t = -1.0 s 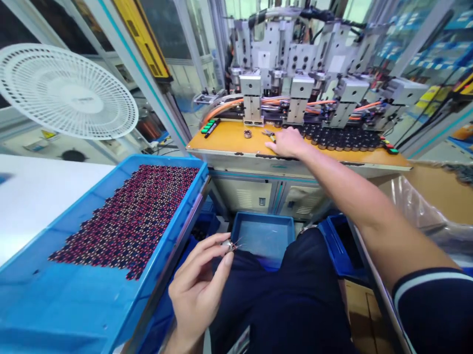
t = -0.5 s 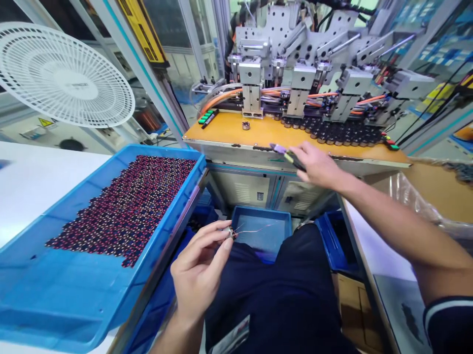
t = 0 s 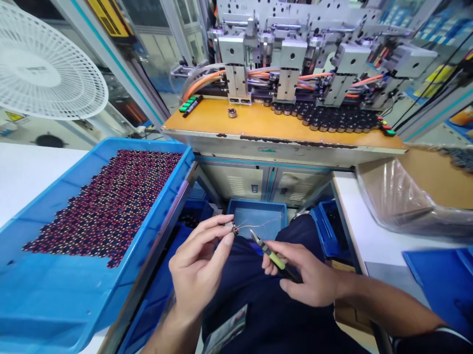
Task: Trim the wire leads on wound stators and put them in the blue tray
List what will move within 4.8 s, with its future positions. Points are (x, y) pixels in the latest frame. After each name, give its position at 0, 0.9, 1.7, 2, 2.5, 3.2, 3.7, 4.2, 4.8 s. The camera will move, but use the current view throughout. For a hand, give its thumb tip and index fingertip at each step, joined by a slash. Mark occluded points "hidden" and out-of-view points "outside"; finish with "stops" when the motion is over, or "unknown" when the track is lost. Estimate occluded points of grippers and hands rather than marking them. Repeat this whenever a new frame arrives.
wire cutters with green and black handles: (275, 259) (266, 256) (275, 259) (273, 261) (271, 257) (273, 235) (263, 112) (261, 114) (259, 115)
copper-wound stator: (233, 229) (231, 231) (235, 237) (236, 237) (236, 237) (232, 236) (149, 267) (71, 282) (82, 265)
left hand: (230, 236)/(233, 230) (230, 240)/(233, 233) (235, 250)/(213, 237) (236, 252)/(215, 239) (234, 251)/(216, 236) (231, 242)/(220, 228) (140, 272)/(151, 258) (92, 275)/(83, 270) (106, 267)/(99, 254)
right hand: (282, 284)/(260, 244) (280, 279)/(249, 258) (292, 289)/(256, 246) (290, 293)/(254, 251) (286, 291)/(254, 258) (283, 250)/(261, 230) (261, 121)/(265, 114) unknown

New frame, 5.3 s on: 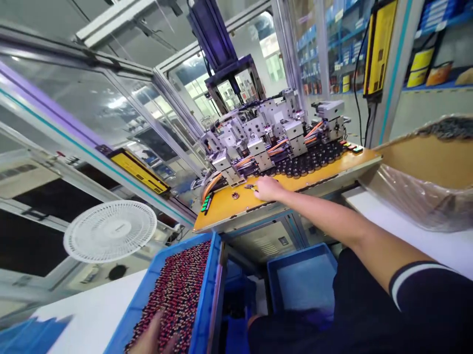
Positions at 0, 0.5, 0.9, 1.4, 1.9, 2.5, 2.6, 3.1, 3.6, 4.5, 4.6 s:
copper-wound stator: (236, 196) (233, 195) (250, 282) (250, 334) (251, 331) (266, 310) (266, 312) (273, 315) (280, 318) (293, 329) (296, 333)
left hand: (185, 304)/(179, 290) (237, 189)/(230, 187) (255, 284)/(233, 263) (255, 339)/(226, 317) (254, 336)/(234, 316) (275, 313)/(238, 300) (275, 317)/(238, 302) (279, 320)/(241, 303) (285, 329)/(248, 307) (296, 343)/(287, 322) (299, 344)/(288, 321)
right hand: (255, 193)/(258, 187) (254, 190)/(257, 185) (251, 194)/(246, 187) (245, 199)/(239, 192) (271, 209)/(257, 212) (287, 309)/(274, 307) (287, 313)/(281, 313) (287, 348)/(282, 316) (281, 325)/(290, 315) (293, 319)/(304, 321) (294, 319)/(304, 321)

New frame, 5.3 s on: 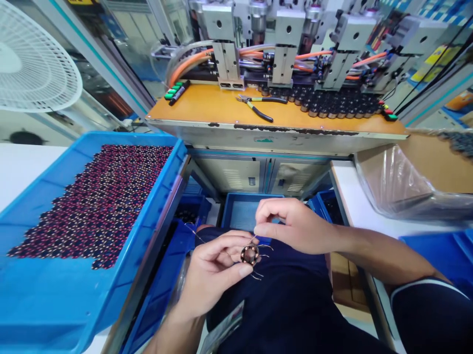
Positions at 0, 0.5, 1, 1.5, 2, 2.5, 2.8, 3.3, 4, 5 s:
copper-wound stator: (250, 255) (257, 259) (254, 261) (248, 262) (251, 266) (258, 254) (255, 252) (250, 279) (249, 256) (248, 247)
left hand: (255, 268)/(251, 243) (259, 272)/(258, 248) (259, 282)/(255, 250) (252, 287)/(253, 250) (252, 290)/(261, 258) (264, 279)/(256, 233) (252, 260)/(252, 248) (222, 323)/(225, 282) (243, 310)/(242, 266) (235, 293)/(253, 242)
right hand: (254, 228)/(262, 237) (265, 246)/(263, 255) (269, 257)/(269, 266) (277, 258)/(276, 254) (266, 270)/(268, 267) (273, 261)/(268, 260) (268, 257)/(266, 259) (268, 268)/(264, 278) unknown

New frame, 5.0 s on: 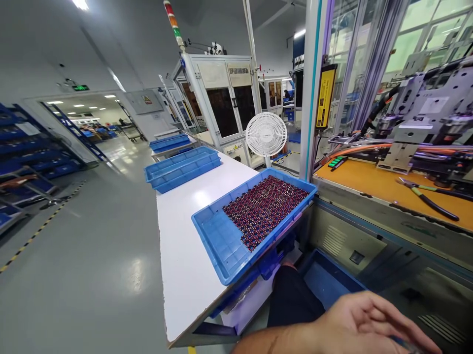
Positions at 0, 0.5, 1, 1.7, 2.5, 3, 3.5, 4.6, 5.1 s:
wire cutters with green and black handles: (425, 194) (425, 194) (425, 194) (425, 194) (425, 194) (425, 194) (425, 194) (426, 192) (442, 217)
copper-wound stator: (410, 340) (405, 335) (403, 349) (391, 315) (403, 314) (400, 318) (395, 316) (365, 295) (360, 287)
left hand: outside/(406, 339) outside/(387, 327) (394, 353)/(396, 343) (386, 330)/(382, 313) (387, 328)/(389, 298) (389, 334)/(408, 313) (388, 325)/(399, 316) (357, 303)/(369, 301) (355, 295)/(364, 291)

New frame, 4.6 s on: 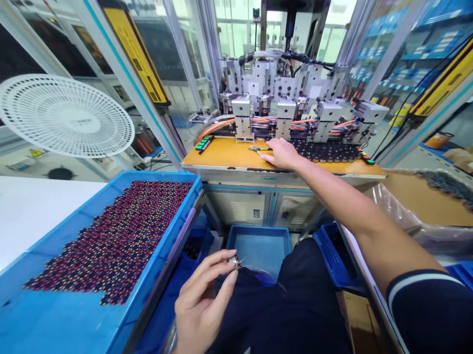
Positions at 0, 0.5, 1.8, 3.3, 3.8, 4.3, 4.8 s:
wire cutters with green and black handles: (263, 152) (273, 167) (275, 283) (280, 285) (280, 285) (274, 259) (244, 151)
copper-wound stator: (234, 263) (229, 259) (243, 260) (246, 266) (245, 266) (231, 267) (84, 331)
left hand: (231, 274)/(235, 268) (229, 269)/(230, 262) (240, 272)/(244, 262) (244, 281)/(232, 273) (245, 281)/(230, 272) (232, 275)/(229, 262) (96, 328)/(99, 315)
right hand: (261, 157)/(265, 150) (273, 181)/(272, 171) (283, 302)/(259, 269) (296, 314)/(262, 284) (295, 314)/(278, 306) (278, 267)/(257, 251) (237, 155)/(241, 147)

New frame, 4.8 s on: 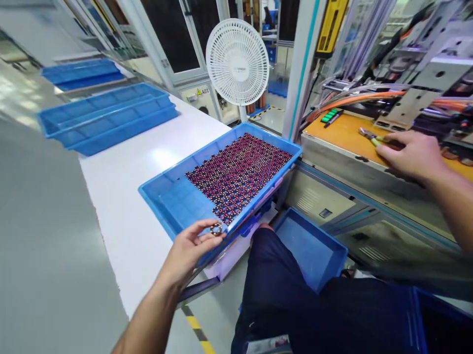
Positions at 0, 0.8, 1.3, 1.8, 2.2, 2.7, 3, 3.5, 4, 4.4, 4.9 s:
left hand: (225, 234)/(222, 223) (213, 211)/(209, 202) unknown
right hand: (377, 145)/(386, 136) (392, 141)/(401, 126) outside unknown

